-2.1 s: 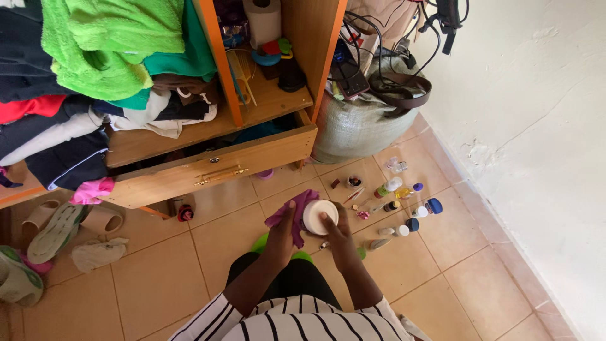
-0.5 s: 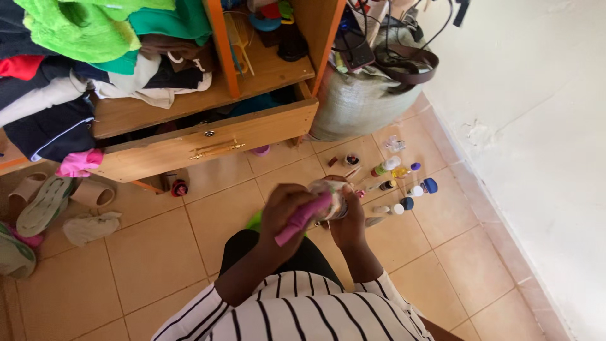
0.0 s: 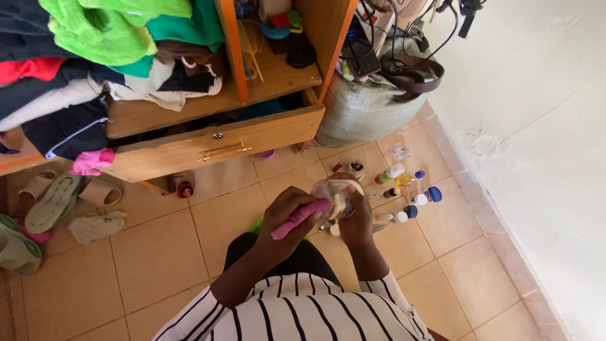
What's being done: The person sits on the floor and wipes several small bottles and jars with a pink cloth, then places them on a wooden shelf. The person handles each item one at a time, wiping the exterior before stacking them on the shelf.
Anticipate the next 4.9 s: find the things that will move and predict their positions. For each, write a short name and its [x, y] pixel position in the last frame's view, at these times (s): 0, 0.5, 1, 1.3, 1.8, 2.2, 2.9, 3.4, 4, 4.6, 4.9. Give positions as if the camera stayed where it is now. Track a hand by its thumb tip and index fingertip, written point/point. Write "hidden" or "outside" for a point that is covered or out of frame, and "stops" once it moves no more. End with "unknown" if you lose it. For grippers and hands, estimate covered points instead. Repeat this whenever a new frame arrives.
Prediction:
pink cloth: [301, 217] [297, 206] [288, 202] [293, 202] [297, 198] [307, 202] [296, 194] [293, 199] [288, 198] [295, 195] [295, 205]
clear jar with white lid: [336, 198] [342, 202] [333, 207] [334, 206] [340, 207] [348, 204] [333, 196] [331, 200] [328, 190] [333, 205] [330, 213]
left hand: [315, 215]/[314, 202] [315, 206]/[314, 196] [308, 206]/[308, 201] [310, 201]/[312, 198] [319, 202]/[319, 197] [326, 204]/[325, 198] [311, 196]/[311, 187] [311, 197]/[309, 196] [301, 196]/[301, 192] [306, 196]/[305, 189] [305, 203]/[304, 196]
right hand: [354, 188]/[335, 180] [345, 196]/[346, 182] [334, 205]/[338, 188] [331, 204]/[339, 189] [341, 204]/[347, 192] [349, 202]/[354, 188] [335, 191]/[338, 182] [331, 198]/[338, 186] [324, 192]/[333, 176] [336, 203]/[344, 187] [330, 204]/[339, 188]

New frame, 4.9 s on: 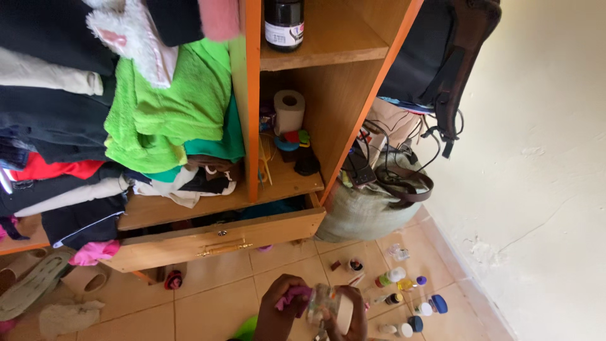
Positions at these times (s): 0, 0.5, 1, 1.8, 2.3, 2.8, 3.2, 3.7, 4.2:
pink cloth: [294, 296] [290, 278] [294, 276] [302, 280] [312, 276] [314, 280] [313, 295] [324, 300] [311, 298]
clear jar with white lid: [329, 307] [323, 291] [328, 286] [321, 294] [336, 283] [347, 279] [350, 283] [362, 295] [355, 293]
left hand: [305, 295]/[304, 286] [300, 283]/[301, 276] [303, 282]/[304, 272] [304, 284]/[309, 260] [304, 276]/[317, 257] [324, 285]/[325, 259] [329, 294]/[331, 271] [337, 299]/[340, 278] [323, 282]/[330, 262]
right hand: [330, 297]/[340, 279] [322, 292]/[334, 273] [325, 287]/[336, 271] [310, 300]/[330, 278] [327, 285]/[343, 270] [340, 274]/[357, 266] [346, 281]/[357, 271] [364, 291]/[373, 281] [350, 290]/[369, 276]

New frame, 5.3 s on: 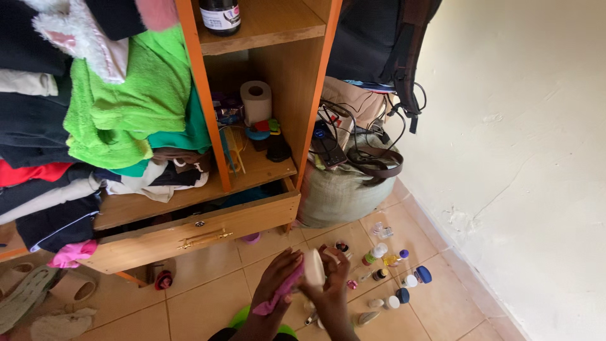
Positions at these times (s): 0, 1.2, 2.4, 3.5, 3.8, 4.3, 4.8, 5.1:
pink cloth: [280, 290] [289, 272] [260, 166] [291, 58] [307, 61] [298, 71] [299, 50] [297, 48]
clear jar with white lid: [320, 268] [313, 263] [280, 154] outside outside outside stops
left hand: [291, 294]/[298, 264] [286, 283]/[297, 262] [253, 167]/[265, 161] [285, 70]/[287, 33] [301, 63]/[299, 41] [297, 70]/[296, 61] [300, 32]/[303, 39] [297, 31]/[300, 39]
right hand: [301, 281]/[328, 249] [333, 261]/[321, 250] [295, 162]/[297, 142] outside [304, 1]/outside [314, 6]/outside [323, 27]/outside [329, 24]/outside

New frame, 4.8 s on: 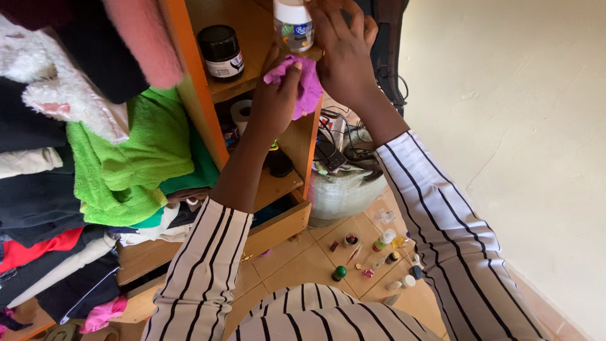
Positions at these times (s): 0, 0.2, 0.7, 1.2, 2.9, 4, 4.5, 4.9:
pink cloth: [298, 83] [296, 81] [268, 124] [257, 103] [270, 107] [359, 268] [350, 288] [350, 284]
black jar with white label: [222, 53] [222, 53] [222, 53] [221, 48] [269, 63] stops
left hand: [298, 67]/[299, 70] [294, 66]/[296, 70] [271, 115]/[267, 111] [257, 98]/[249, 91] [270, 105]/[260, 88] [364, 245]/[370, 252] [351, 279]/[354, 280] [351, 276]/[352, 275]
right hand: [320, 56]/[312, 6] [325, 52]/[308, 1] [295, 76]/[269, 39] [265, 43]/[220, 30] [303, 63]/[301, 46] [366, 258]/[370, 253] [361, 287]/[359, 275] [361, 285]/[361, 273]

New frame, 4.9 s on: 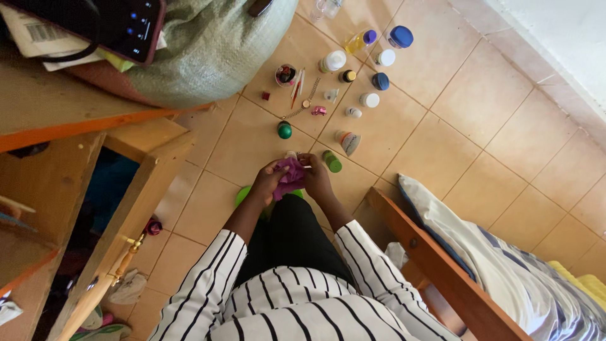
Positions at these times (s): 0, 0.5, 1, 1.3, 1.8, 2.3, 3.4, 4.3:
pink cloth: [290, 176] [312, 145] [308, 142] [297, 148] [259, 171] [186, 193] outside [17, 299]
small white jar with green label: hidden hidden [321, 158] [314, 162] [301, 170] [207, 234] outside outside
left hand: [287, 168]/[291, 162] [311, 137]/[311, 131] [308, 133]/[308, 126] [292, 140]/[293, 134] [250, 163]/[251, 155] [177, 205]/[177, 179] outside outside/[61, 271]
right hand: [303, 172]/[300, 158] [359, 114]/[357, 110] [321, 171]/[321, 159] [318, 165]/[321, 150] [303, 177]/[305, 160] [221, 228]/[211, 202] outside outside

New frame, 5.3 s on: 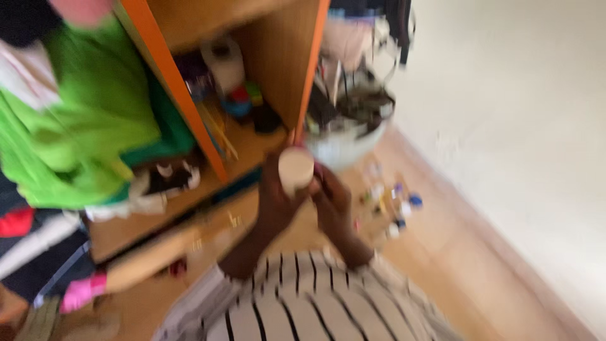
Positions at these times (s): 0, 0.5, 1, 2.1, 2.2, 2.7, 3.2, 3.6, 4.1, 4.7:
pink cloth: [305, 153] [315, 174] [316, 183] [307, 186] [307, 182] [298, 188] [313, 177] [314, 177] [326, 181] [310, 194]
left hand: [316, 188]/[294, 153] [315, 178]/[289, 144] [301, 172]/[289, 149] [291, 166]/[299, 152] [293, 168]/[299, 155] [278, 165]/[287, 151] [285, 167]/[288, 152] [285, 168]/[282, 153] [291, 172]/[291, 155] [294, 173]/[294, 157]
right hand: [313, 183]/[311, 163] [318, 182]/[314, 174] [312, 181]/[315, 173] [309, 192]/[310, 185] [301, 195]/[308, 184] [300, 195]/[299, 195] [313, 184]/[315, 175] [316, 183]/[315, 175] [322, 186]/[325, 180] [317, 197]/[317, 193]

